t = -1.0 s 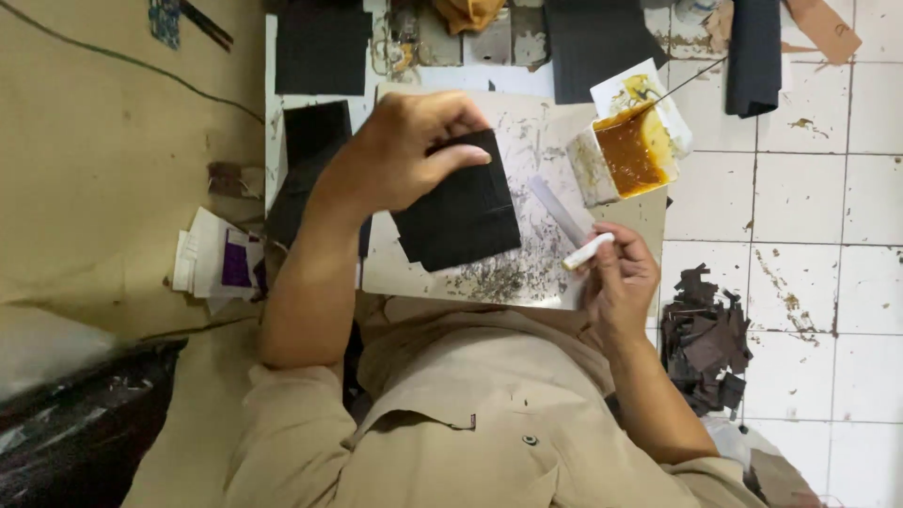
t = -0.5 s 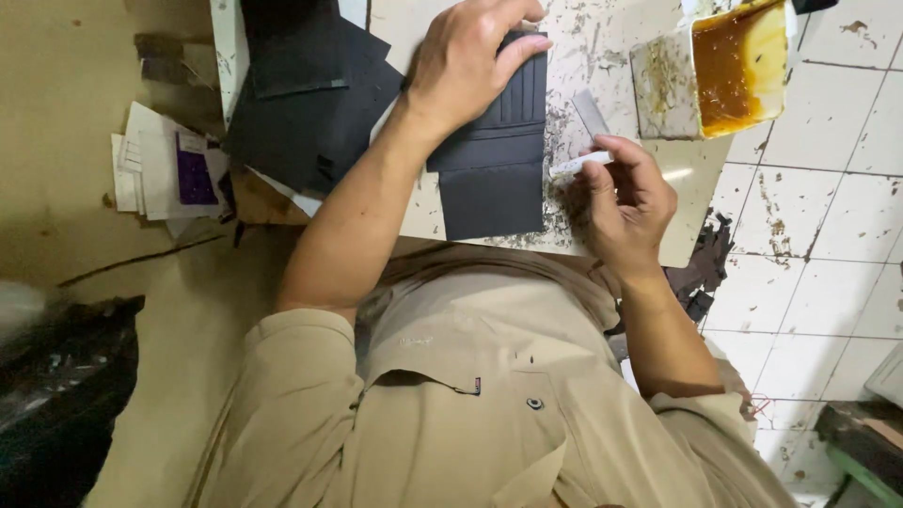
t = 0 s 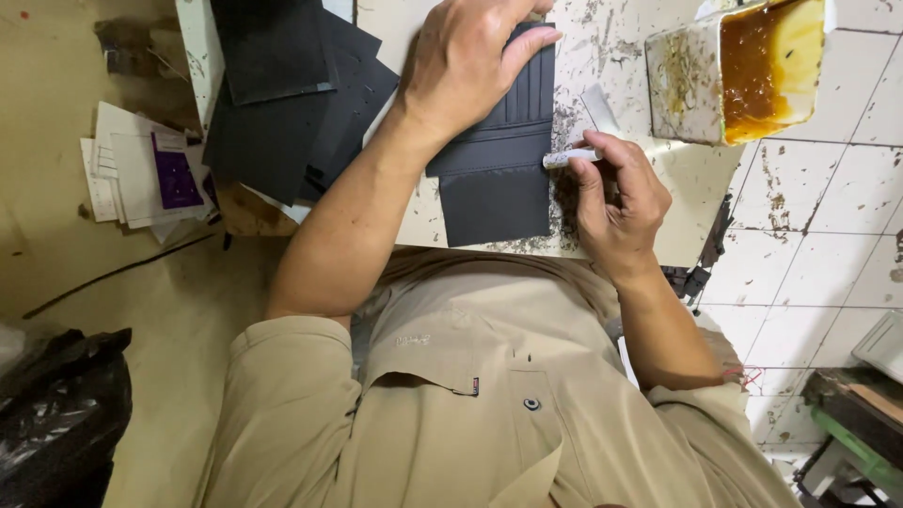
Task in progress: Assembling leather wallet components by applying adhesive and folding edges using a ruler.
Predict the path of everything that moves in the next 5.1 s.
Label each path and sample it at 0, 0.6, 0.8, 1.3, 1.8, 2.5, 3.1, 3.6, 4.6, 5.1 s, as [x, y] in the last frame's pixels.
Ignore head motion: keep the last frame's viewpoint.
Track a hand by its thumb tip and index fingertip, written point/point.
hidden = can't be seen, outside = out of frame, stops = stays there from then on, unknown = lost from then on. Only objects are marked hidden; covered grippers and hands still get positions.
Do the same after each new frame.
white lighter-like stick tool: [571, 158] [699, 249] [636, 227] [461, 167] [491, 197] [613, 177] [605, 185] stops
black wallet panel with card slots: [497, 141] [505, 135] [504, 133] [512, 119] [516, 121] [459, 67] outside outside stops
stack of black leather wallet pieces: [289, 106] [289, 106] [289, 106] [289, 106] [289, 106] [289, 106] [289, 106] [292, 94] [200, 332] [318, 159]
left hand: [556, 32]/[545, 4] [560, 20]/outside [555, 16]/outside [554, 18]/outside [555, 20]/outside outside outside [317, 81]/[212, 15] [152, 181]/[161, 199] [368, 180]/[256, 132]
right hand: [578, 158]/[589, 133] [711, 260]/[748, 236] [653, 236]/[683, 215] [470, 168]/[471, 147] [501, 195]/[503, 167] [637, 172]/[645, 151] [624, 181]/[635, 159] [627, 183]/[639, 166] stops

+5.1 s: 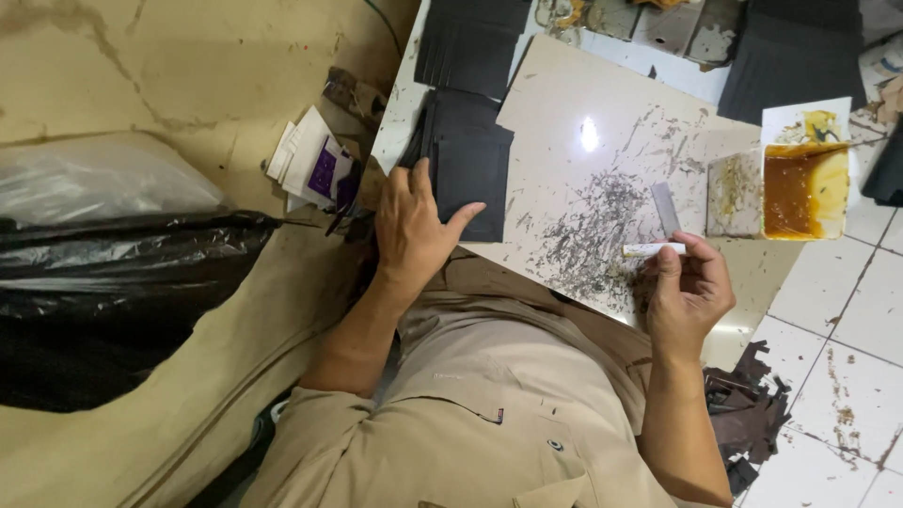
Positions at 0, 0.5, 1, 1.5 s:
white lighter-like stick tool: [653, 250] [650, 251] [651, 252] [666, 264]
stack of black leather wallet pieces: [468, 169] [495, 193] [502, 195] [544, 186]
left hand: [481, 206]/[425, 160] [498, 226]/[457, 162] [494, 215]/[452, 154] [517, 170]/[513, 191]
right hand: [668, 246]/[681, 236] [662, 247]/[675, 237] [665, 250]/[678, 238] [678, 263]/[691, 252]

